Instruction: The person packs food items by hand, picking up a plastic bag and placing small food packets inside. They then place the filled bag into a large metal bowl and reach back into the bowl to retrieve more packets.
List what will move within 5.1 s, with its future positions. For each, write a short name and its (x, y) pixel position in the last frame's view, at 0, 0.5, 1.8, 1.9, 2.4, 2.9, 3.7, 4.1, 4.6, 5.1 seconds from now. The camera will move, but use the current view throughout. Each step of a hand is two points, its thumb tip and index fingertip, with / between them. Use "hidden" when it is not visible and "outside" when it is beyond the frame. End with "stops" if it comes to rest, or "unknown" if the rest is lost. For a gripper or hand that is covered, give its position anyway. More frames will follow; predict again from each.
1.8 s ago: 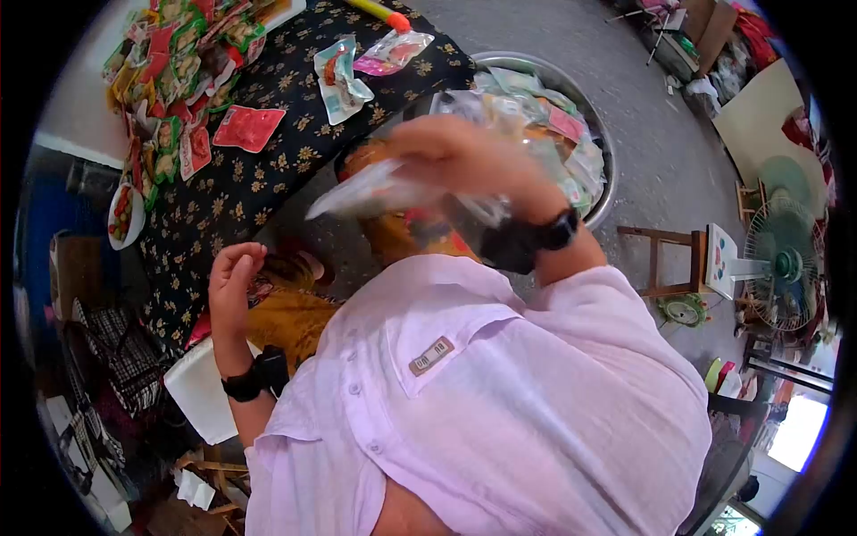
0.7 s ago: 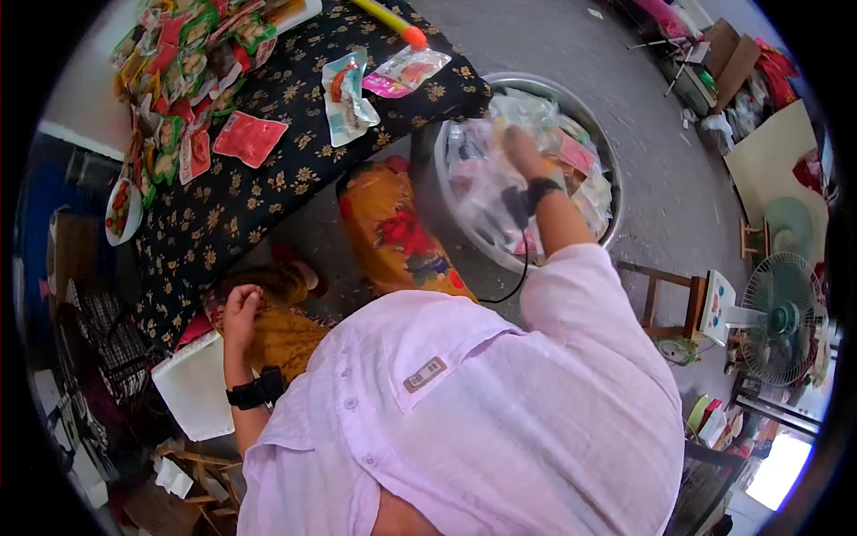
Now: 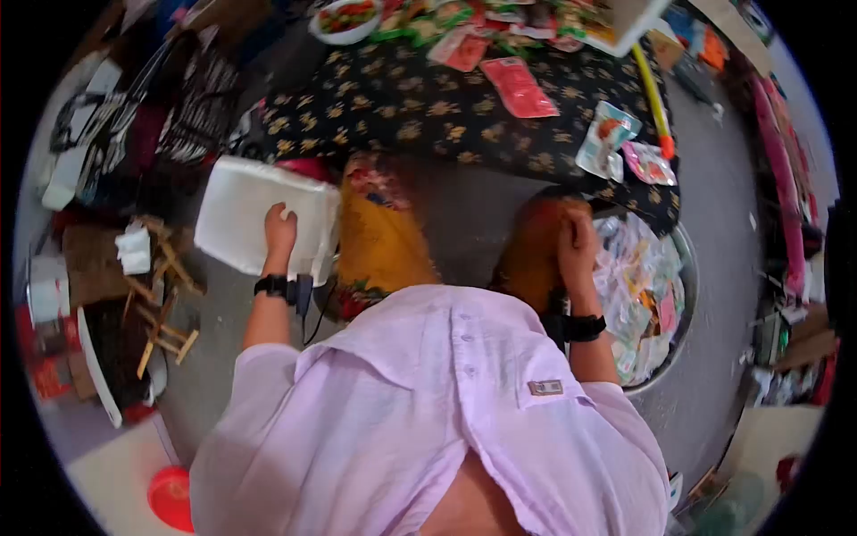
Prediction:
clear zip bag: hidden hidden (382, 198) (383, 197) (392, 194) (392, 192) (390, 198) (403, 208) (406, 211) (414, 210)
left hand: (295, 211)/(286, 202) (308, 229)/(292, 223) (400, 198)/(407, 200) (406, 200)/(412, 203) (416, 207)/(418, 206) (424, 210)/(414, 203) (416, 213)/(413, 209) (412, 202)/(415, 206) (410, 204)/(414, 211) (420, 223)/(417, 224)
right hand: (571, 224)/(572, 218) (547, 216)/(547, 208) (411, 193)/(409, 192) (412, 198)/(409, 195) (424, 195)/(416, 200) (421, 198)/(417, 203) (426, 206)/(421, 209) (424, 207)/(421, 210) (427, 212)/(424, 214) (452, 192)/(442, 195)

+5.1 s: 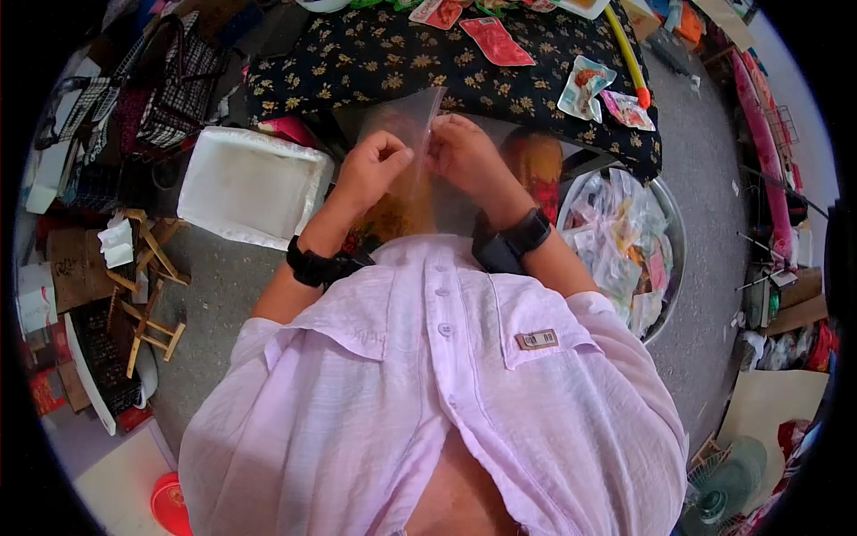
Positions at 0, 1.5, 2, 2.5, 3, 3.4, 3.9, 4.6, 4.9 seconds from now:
clear zip bag: (402, 141) (376, 29) (377, 41) (384, 44) (379, 46) (385, 49) (383, 51) (374, 43) (373, 44)
red food packet: (497, 42) (497, 42) (497, 42) (496, 33) (482, 56) (455, 56) (408, 45) (385, 34) (384, 34)
left hand: (409, 153)/(405, 156) (353, 40)/(348, 22) (410, 60)/(410, 50) (424, 68)/(424, 53) (426, 52)/(423, 56) (437, 56)/(435, 56) (433, 62)/(435, 59) (429, 64)/(426, 54) (427, 63)/(423, 61)
right hand: (439, 121)/(430, 125) (402, 73)/(406, 72) (498, 66)/(511, 58) (514, 46)/(519, 42) (514, 77)/(514, 66) (483, 66)/(482, 61) (447, 56)/(457, 48) (429, 21)/(437, 5) (437, 19)/(438, 13)

